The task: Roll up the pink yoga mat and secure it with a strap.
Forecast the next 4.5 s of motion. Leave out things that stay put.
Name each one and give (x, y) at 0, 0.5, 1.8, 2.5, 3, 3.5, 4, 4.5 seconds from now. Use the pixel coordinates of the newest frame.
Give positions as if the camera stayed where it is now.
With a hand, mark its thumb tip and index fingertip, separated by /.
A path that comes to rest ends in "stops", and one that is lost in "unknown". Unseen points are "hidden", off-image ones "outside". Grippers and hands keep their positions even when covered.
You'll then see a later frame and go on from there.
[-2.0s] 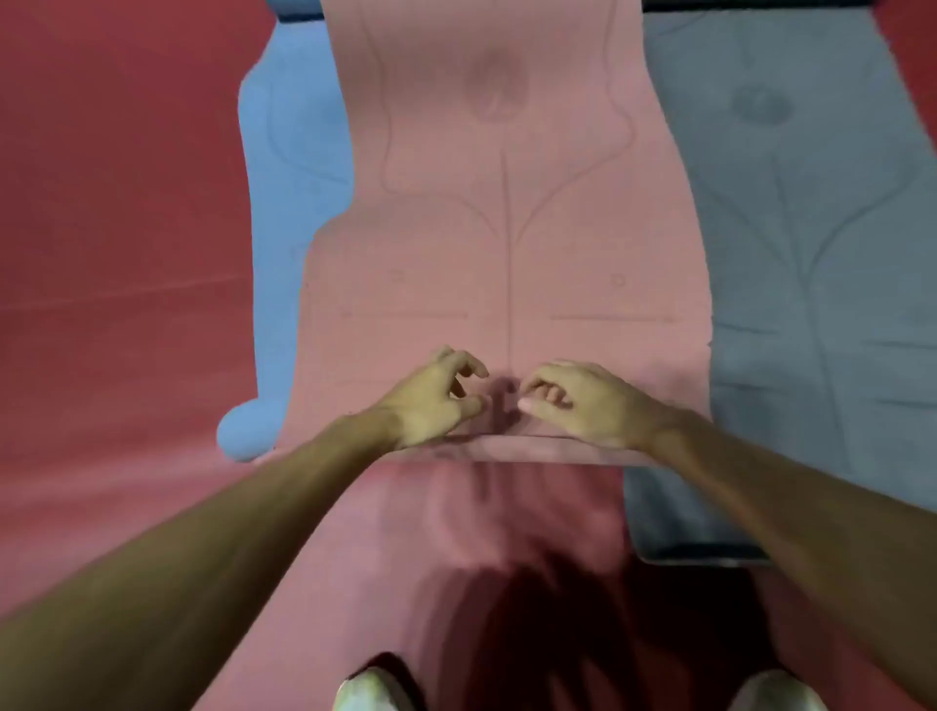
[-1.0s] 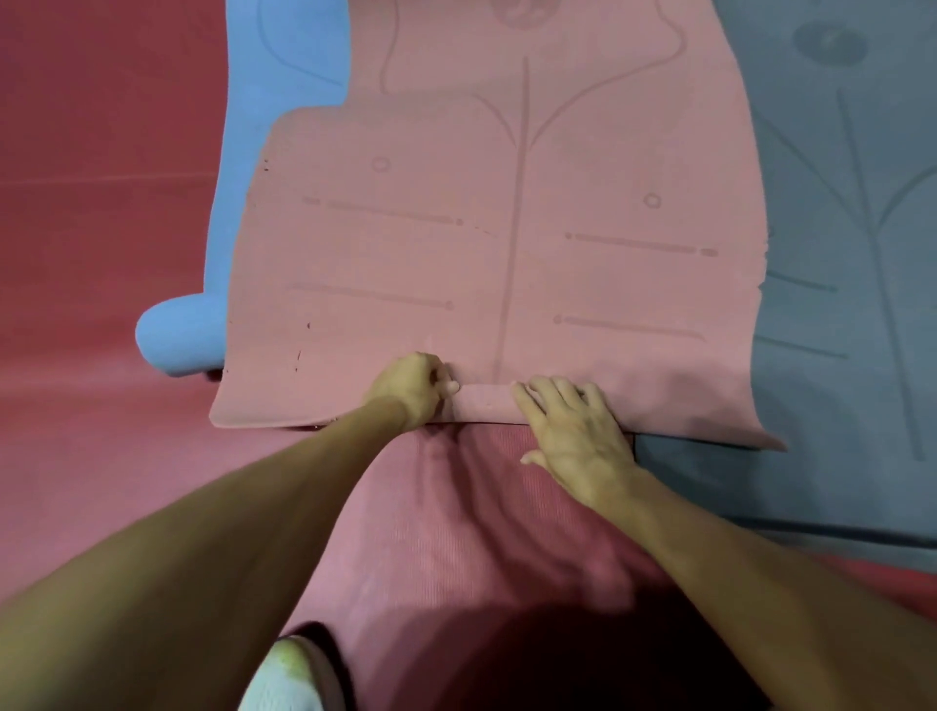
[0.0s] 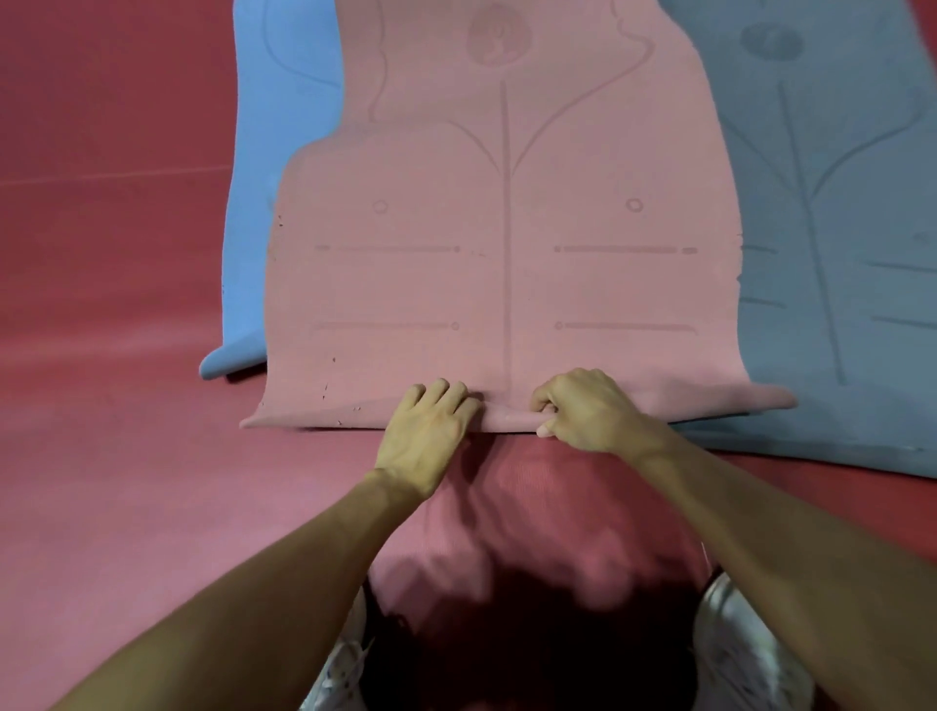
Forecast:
pink yoga mat: (505, 235) (504, 272) (514, 292) (512, 295) (512, 292) (512, 298) stops
left hand: (445, 447)/(464, 413) (449, 463)/(465, 438) (488, 455)/(488, 442) (470, 492)/(489, 466) (490, 462)/(489, 442) (495, 478)/(502, 457) (492, 463)/(500, 448) (491, 446)/(492, 433)
right hand: (536, 428)/(531, 411) (535, 468)/(538, 440) (546, 450)/(561, 435) (553, 450)/(559, 441) (561, 490)/(564, 445) (552, 475)/(560, 455) (549, 459)/(558, 439) (557, 484)/(564, 457)

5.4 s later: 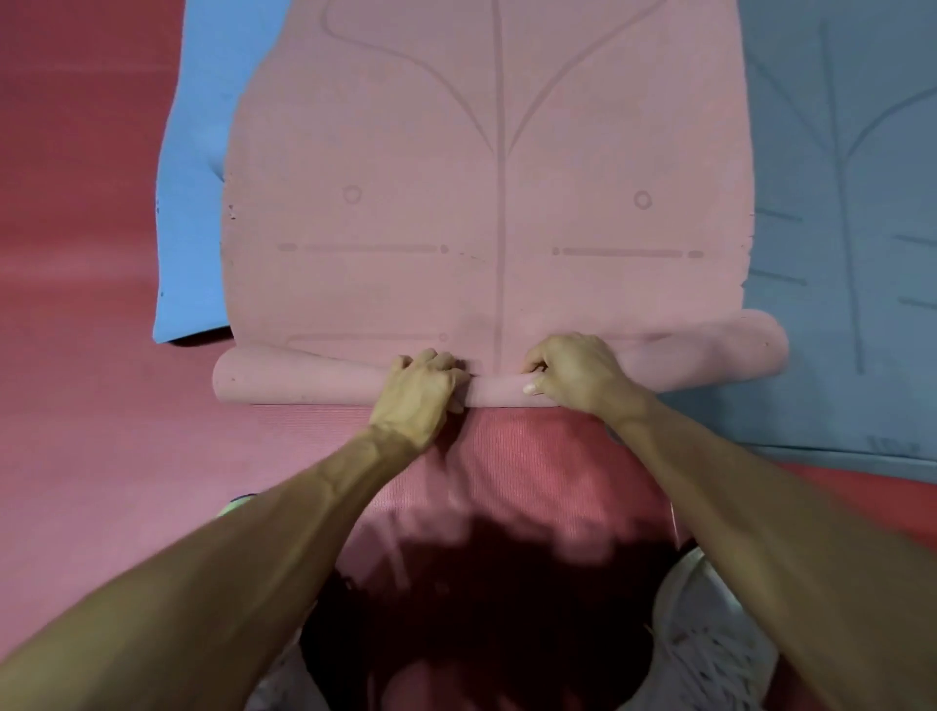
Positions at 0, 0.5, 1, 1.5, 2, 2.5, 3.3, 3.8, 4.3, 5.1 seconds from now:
pink yoga mat: (495, 220) (496, 211) (497, 207) (494, 196) (497, 193) (500, 152) (491, 225) (492, 217) (493, 201) (491, 196)
left hand: (448, 394)/(469, 379) (457, 369)/(457, 358) (448, 394)/(454, 347) (456, 338)/(465, 323) (449, 343)/(456, 311) (444, 341)/(459, 313) (445, 426)/(464, 390) (446, 405)/(467, 377) (436, 423)/(440, 367) (435, 345)/(459, 325)
right hand: (523, 388)/(521, 375) (531, 407)/(537, 376) (526, 352)/(529, 338) (534, 398)/(530, 337) (525, 351)/(521, 323) (543, 324)/(555, 323) (523, 413)/(516, 392) (523, 440)/(516, 385) (520, 373)/(505, 335) (529, 419)/(516, 346)

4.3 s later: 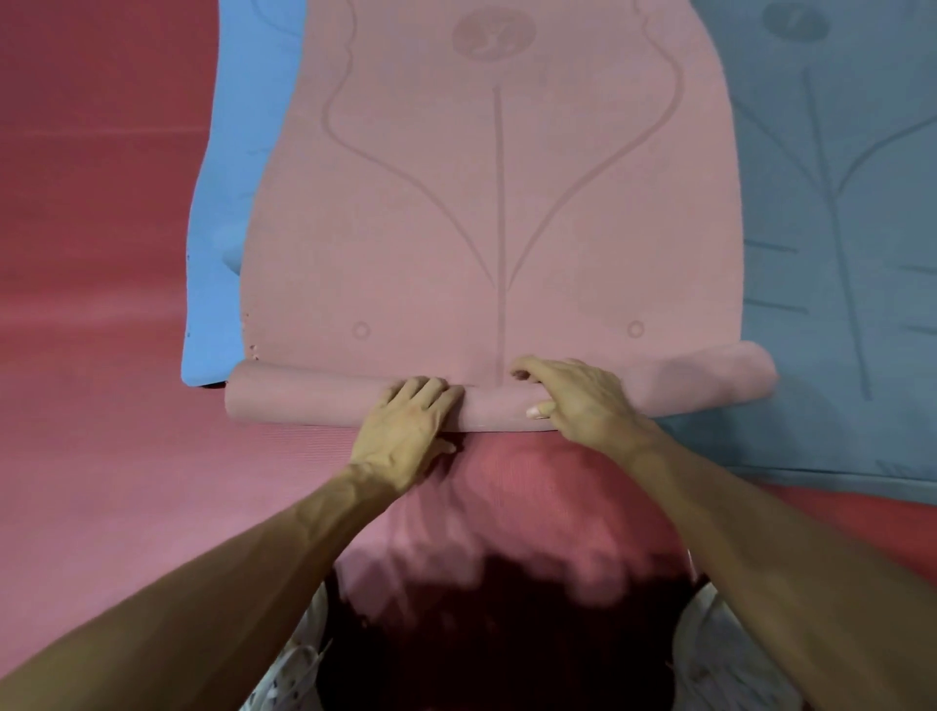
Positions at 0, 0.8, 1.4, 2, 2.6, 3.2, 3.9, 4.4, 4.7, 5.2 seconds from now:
pink yoga mat: (498, 242) (496, 236) (493, 220) (494, 283) (493, 279) (498, 269) (498, 248) (498, 236) (500, 228) (497, 219)
left hand: (448, 452)/(451, 398) (446, 377)/(468, 357) (463, 402)/(443, 361) (444, 487)/(459, 425) (443, 469)/(459, 426) (452, 455)/(447, 400) (449, 408)/(461, 373) (445, 390)/(447, 356) (466, 402)/(454, 348) (455, 377)/(469, 330)
right hand: (529, 402)/(513, 366) (538, 447)/(523, 376) (538, 397)/(530, 353) (541, 489)/(532, 433) (542, 505)/(539, 430) (531, 430)/(519, 382) (538, 440)/(542, 384) (539, 421)/(537, 377) (533, 372)/(527, 335) (535, 387)/(531, 338)

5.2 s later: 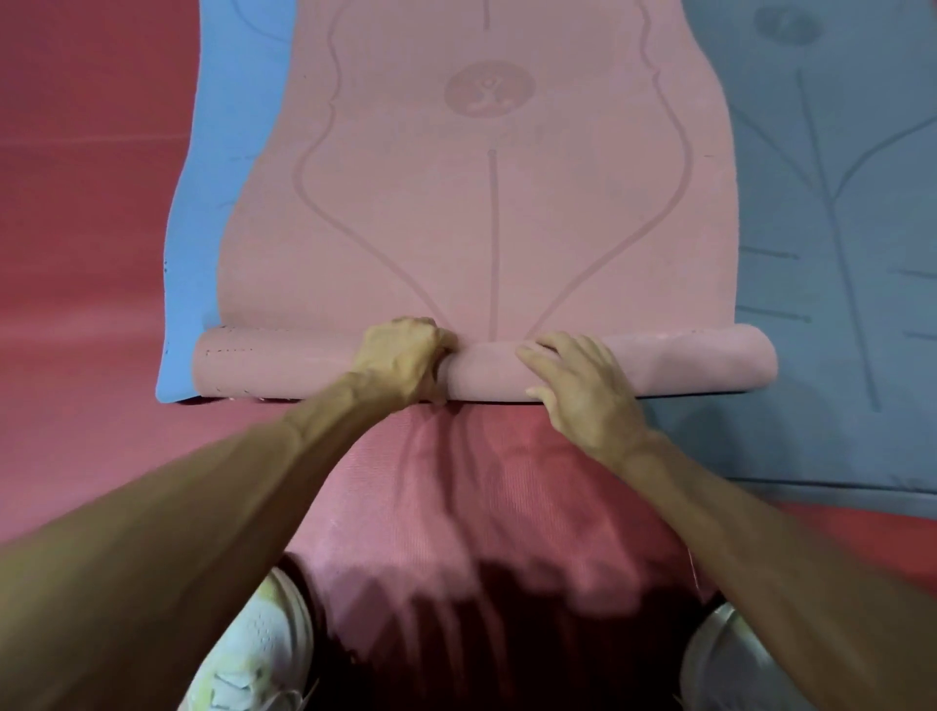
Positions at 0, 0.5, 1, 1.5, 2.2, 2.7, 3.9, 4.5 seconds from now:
pink yoga mat: (488, 227) (490, 209) (491, 216) (501, 291) (497, 285) (504, 258) (503, 249) (511, 292)
left hand: (447, 393)/(460, 343) (449, 358)/(445, 313) (443, 441)/(443, 349) (435, 515)/(462, 451) (426, 458)/(458, 410) (460, 430)/(435, 391) (466, 369)/(446, 353) (477, 535)/(446, 467)
right hand: (531, 402)/(525, 351) (526, 378)/(524, 316) (537, 419)/(536, 372) (537, 543)/(553, 482) (534, 540)/(550, 428) (519, 453)/(520, 374) (535, 429)/(530, 352) (541, 549)/(536, 461)

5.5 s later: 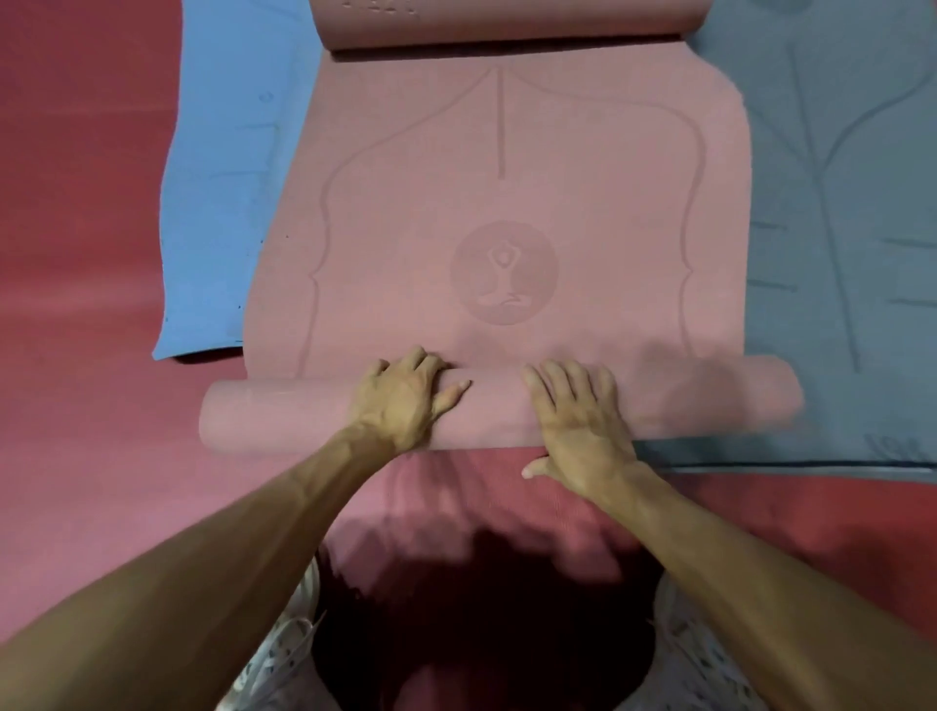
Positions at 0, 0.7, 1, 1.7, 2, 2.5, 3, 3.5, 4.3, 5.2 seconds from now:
pink yoga mat: (505, 249) (535, 229) (575, 270) (567, 265) (577, 249) (582, 244) (588, 235) (591, 233) (597, 276) (600, 258)
left hand: (464, 380)/(447, 366) (478, 414)/(464, 384) (524, 450)/(513, 432) (530, 380)/(514, 378) (523, 363)/(510, 371) (527, 409)/(504, 373) (542, 367)/(520, 340) (534, 357)/(520, 342) (526, 423)/(508, 398) (513, 365)/(498, 369)
right hand: (527, 487)/(537, 370) (575, 456)/(562, 384) (606, 527)/(558, 430) (579, 517)/(602, 404) (588, 470)/(587, 366) (584, 460)/(584, 358) (591, 478)/(606, 364) (611, 428)/(591, 345) (607, 500)/(591, 399) (613, 453)/(599, 356)

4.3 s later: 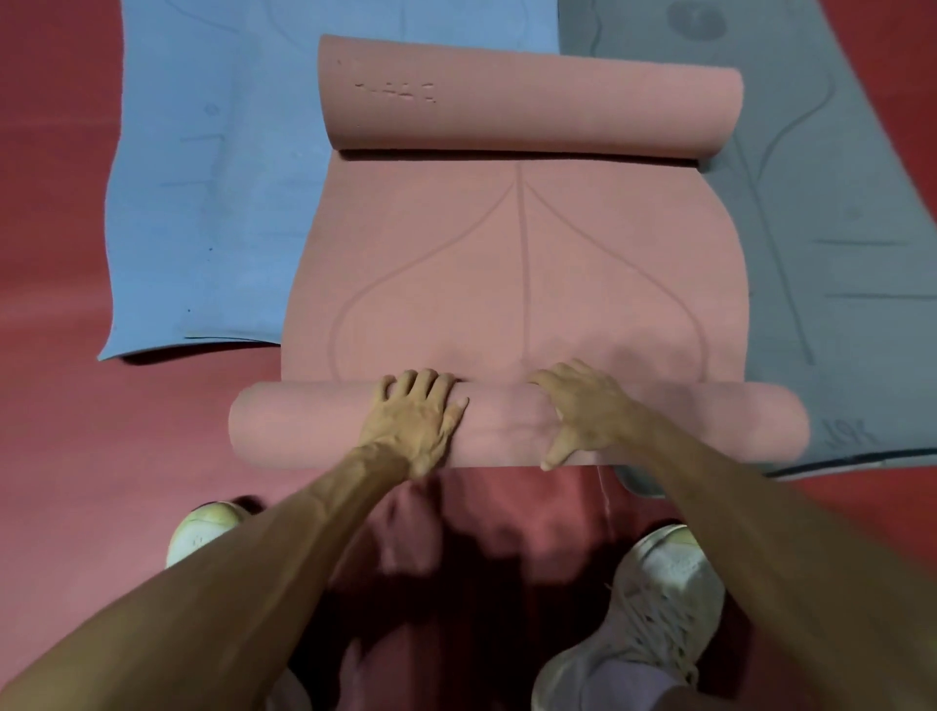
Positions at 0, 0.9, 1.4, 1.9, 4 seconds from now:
pink yoga mat: (521, 267) (524, 251) (521, 269) (517, 287) (505, 310)
left hand: (462, 402)/(450, 383) (450, 351)/(440, 357) unknown
right hand: (540, 468)/(527, 380) (547, 427)/(530, 340) unknown

